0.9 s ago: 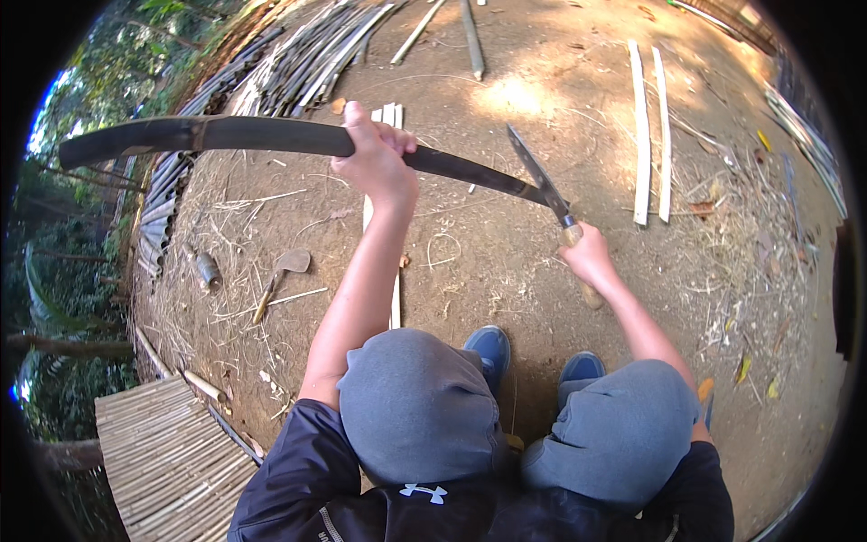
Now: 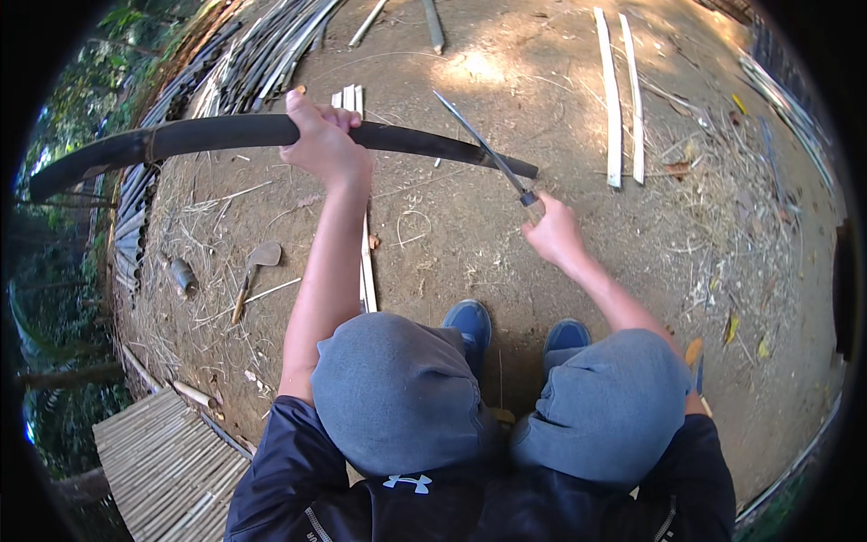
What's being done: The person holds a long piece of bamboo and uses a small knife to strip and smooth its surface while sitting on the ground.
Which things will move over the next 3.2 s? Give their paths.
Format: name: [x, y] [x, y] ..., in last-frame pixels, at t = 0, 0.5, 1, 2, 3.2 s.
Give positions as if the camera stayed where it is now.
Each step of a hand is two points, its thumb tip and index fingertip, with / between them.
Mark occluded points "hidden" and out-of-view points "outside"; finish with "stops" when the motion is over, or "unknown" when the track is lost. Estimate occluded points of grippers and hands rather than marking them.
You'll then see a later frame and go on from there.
long dark bamboo strip: [282, 130] [342, 135] [347, 128] [352, 133] [357, 134]
wooden-handled knife: [509, 176] [513, 178] [518, 178] [520, 181] [539, 193]
left hand: [291, 93]/[316, 117] [282, 98]/[303, 124] stops
right hand: [528, 223]/[536, 205] [528, 228]/[531, 219] [532, 229]/[534, 224] [539, 226]/[538, 221] [550, 233]/[550, 230]

